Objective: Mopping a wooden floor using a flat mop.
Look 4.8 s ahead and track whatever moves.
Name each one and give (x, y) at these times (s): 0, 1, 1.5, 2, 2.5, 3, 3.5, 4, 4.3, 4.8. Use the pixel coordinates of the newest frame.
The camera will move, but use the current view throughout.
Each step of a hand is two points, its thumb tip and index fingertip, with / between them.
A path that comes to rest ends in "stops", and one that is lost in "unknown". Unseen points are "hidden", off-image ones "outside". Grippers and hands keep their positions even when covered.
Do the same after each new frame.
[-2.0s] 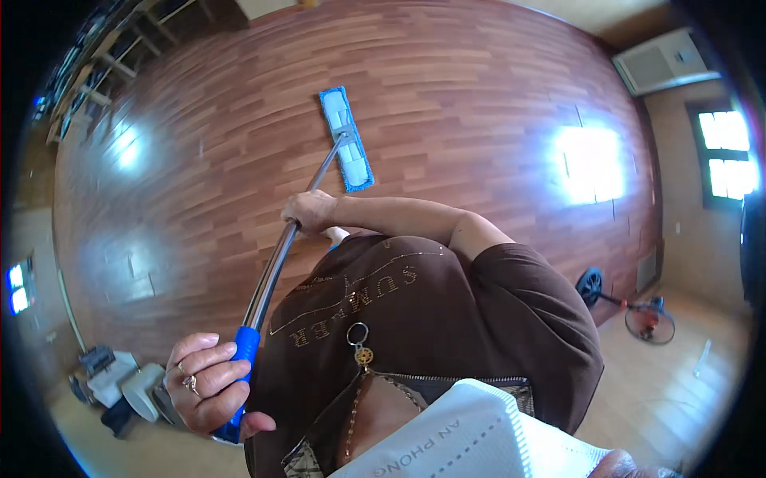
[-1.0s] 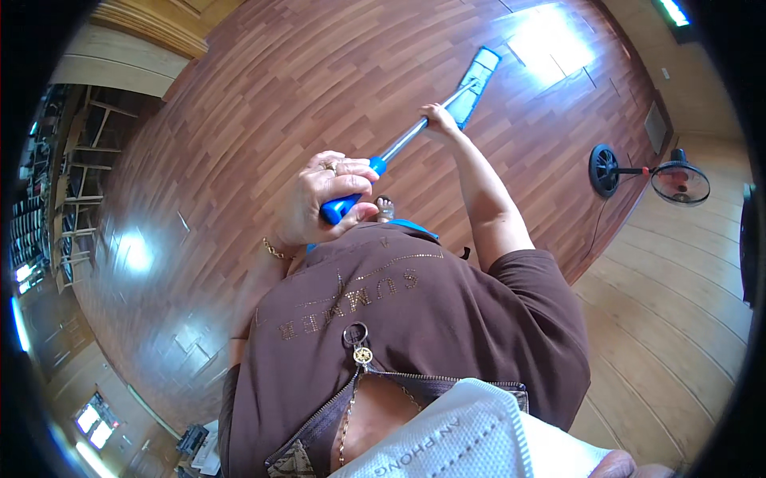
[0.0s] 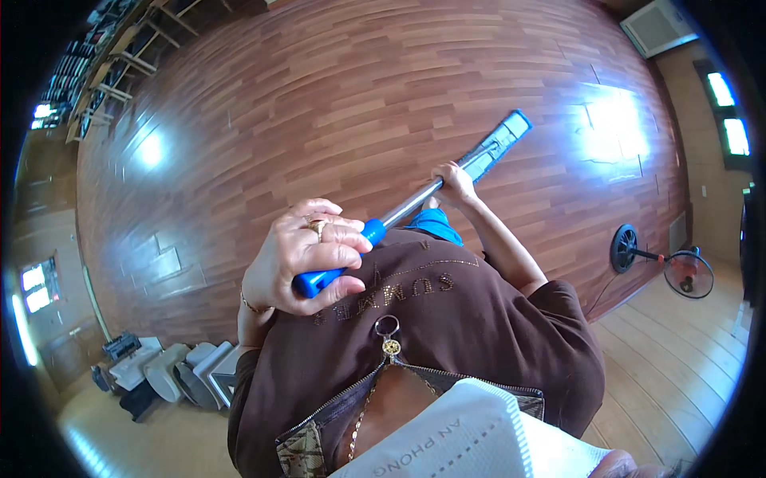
flat mop with blue head and metal pole: (431, 188) (292, 275) (323, 248) (412, 213) (506, 201) (514, 251) (482, 261) (457, 225) (418, 210) (489, 244)
left hand: (359, 286)/(354, 265) (337, 420)/(294, 410) outside/(248, 458) (342, 345)/(330, 303) (462, 258)/(467, 237) (470, 264)/(482, 246) (441, 254)/(453, 239) (386, 309)/(384, 275) (375, 366)/(355, 310) (493, 284)/(499, 247)
right hand: (434, 186)/(438, 183) (310, 250)/(307, 247) (323, 284)/(322, 284) (409, 211)/(412, 205) (494, 194)/(496, 194) (504, 241)/(507, 246) (472, 253)/(475, 256) (447, 215)/(450, 213) (405, 199)/(411, 193) (508, 222)/(512, 184)

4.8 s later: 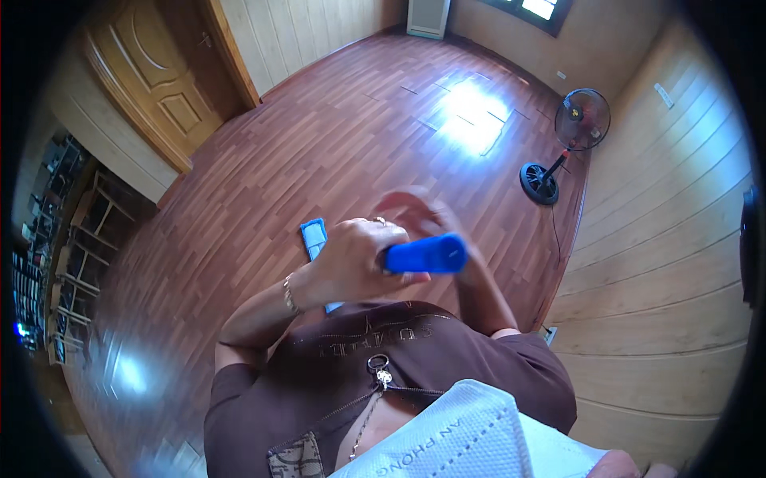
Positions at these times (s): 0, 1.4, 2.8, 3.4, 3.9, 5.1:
flat mop with blue head and metal pole: (390, 258) (305, 369) (352, 311) (384, 258) (303, 300) (327, 412)
left hand: (420, 286)/(401, 255) (314, 348)/(311, 360) (353, 299)/(347, 304) (391, 256)/(383, 251) (303, 290)/(299, 293) (335, 406)/(336, 407)
right hand: (399, 234)/(383, 207) (359, 332)/(350, 318) (491, 319)/(470, 297) (511, 249)/(509, 253) (386, 311)/(385, 304) (335, 350)/(346, 348)

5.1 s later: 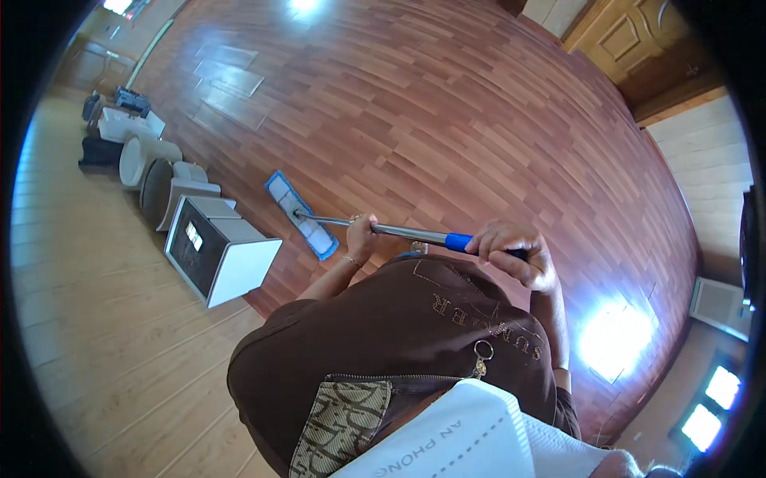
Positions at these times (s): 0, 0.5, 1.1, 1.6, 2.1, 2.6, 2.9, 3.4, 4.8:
flat mop with blue head and metal pole: (384, 228) (472, 211) (548, 246) (557, 246) (501, 171) (401, 176) (360, 212) (348, 235) (539, 291)
left hand: (374, 225)/(374, 225) (465, 208)/(451, 204) (540, 243)/(538, 239) (534, 226)/(535, 225) (489, 154)/(486, 153) (392, 168)/(395, 165) (356, 204)/(354, 205) (337, 232)/(336, 234) (526, 276)/(526, 267)
right hand: (490, 256)/(491, 266) (596, 331)/(595, 327) (521, 413)/(543, 392) (572, 354)/(582, 344) (530, 251)/(534, 241) (469, 237)/(465, 233) (440, 243)/(433, 240) (412, 245)/(398, 236) (510, 453)/(533, 435)

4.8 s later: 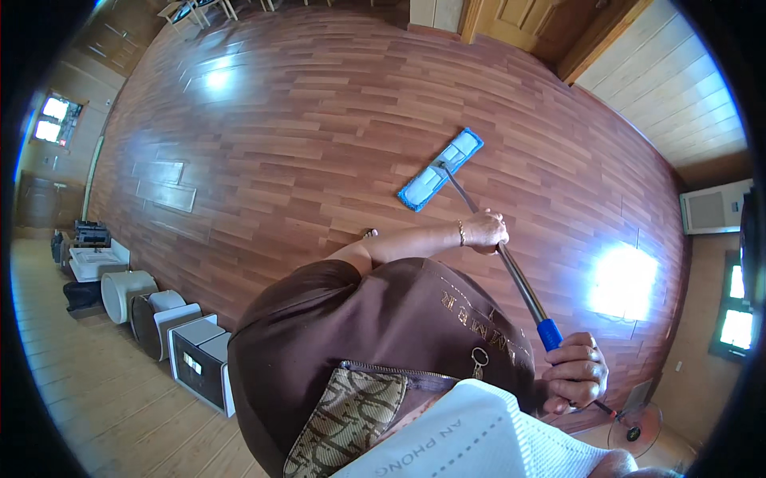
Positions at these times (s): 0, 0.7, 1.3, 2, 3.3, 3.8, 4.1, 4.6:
flat mop with blue head and metal pole: (504, 253) (355, 165) (281, 208) (337, 157) (357, 147) (363, 151) (406, 157) (488, 228)
left hand: (493, 251)/(490, 244) (364, 161)/(363, 160) (283, 213)/(278, 218) (341, 163)/(333, 163) (313, 181)/(302, 177) (301, 211)/(288, 196) (301, 176)/(302, 154) (429, 170)/(451, 159)
right hand: (539, 412)/(554, 384) (368, 223)/(368, 215) (307, 213)/(306, 210) (365, 166)/(362, 160) (351, 167)/(354, 158) (359, 164)/(362, 162) (400, 172)/(403, 170) (471, 238)/(480, 243)

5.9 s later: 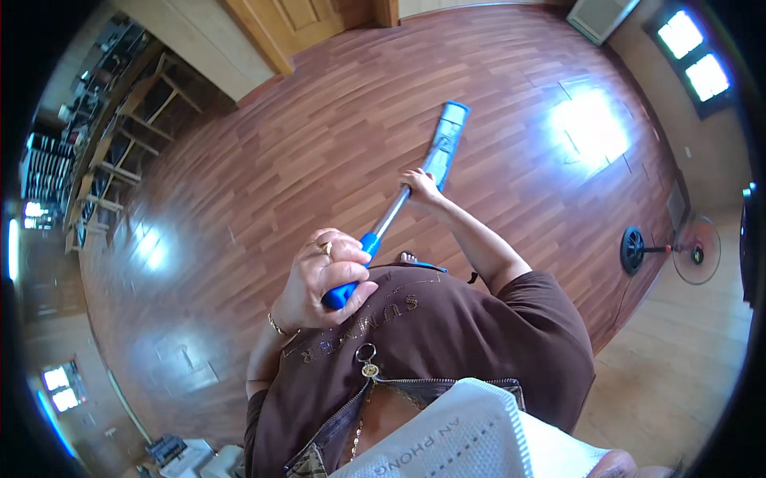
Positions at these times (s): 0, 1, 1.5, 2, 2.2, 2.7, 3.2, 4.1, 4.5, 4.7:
flat mop with blue head and metal pole: (401, 198) (295, 311) (380, 214) (448, 228) (452, 248) (458, 233) (386, 186) (286, 264) (284, 286) (296, 305)
left hand: (372, 285)/(365, 276) (293, 449)/(284, 446) (336, 333)/(320, 307) (383, 279)/(386, 260) (389, 282)/(395, 267) (399, 270)/(404, 262) (359, 263)/(352, 258) (323, 295)/(309, 291) (337, 331)/(322, 332) (355, 370)/(341, 372)
right hand: (403, 195)/(402, 191) (301, 311)/(300, 305) (385, 213)/(383, 207) (454, 227)/(460, 222) (466, 244)/(466, 240) (468, 224)/(467, 221) (400, 175)/(393, 170) (290, 257)/(282, 257) (287, 278)/(283, 275) (306, 294)/(296, 288)

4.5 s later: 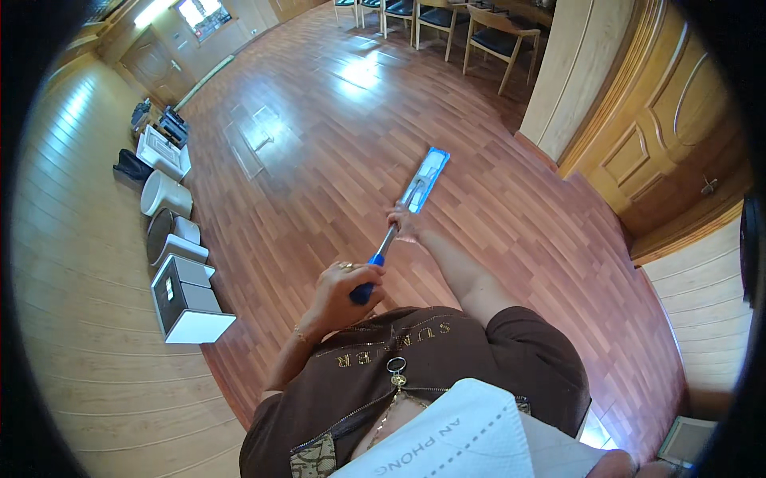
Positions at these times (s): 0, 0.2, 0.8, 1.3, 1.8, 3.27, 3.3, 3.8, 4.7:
flat mop with blue head and metal pole: (391, 233) (379, 249) (413, 261) (467, 305) (462, 340) (331, 270) (336, 267) (472, 278) (504, 367)
left hand: (380, 295)/(377, 281) (351, 320)/(346, 308) (343, 302)/(344, 285) (399, 311)/(405, 300) (394, 332)/(400, 325) (241, 364)/(237, 322) (237, 360)/(235, 318) (392, 298)/(402, 278) (464, 336)/(471, 330)
right hand: (390, 232)/(391, 227) (380, 253)/(383, 243) (418, 261)/(427, 258) (474, 306)/(483, 307) (470, 338)/(476, 338) (341, 284)/(340, 280) (342, 282)/(341, 278) (461, 288)/(463, 278) (493, 368)/(498, 371)

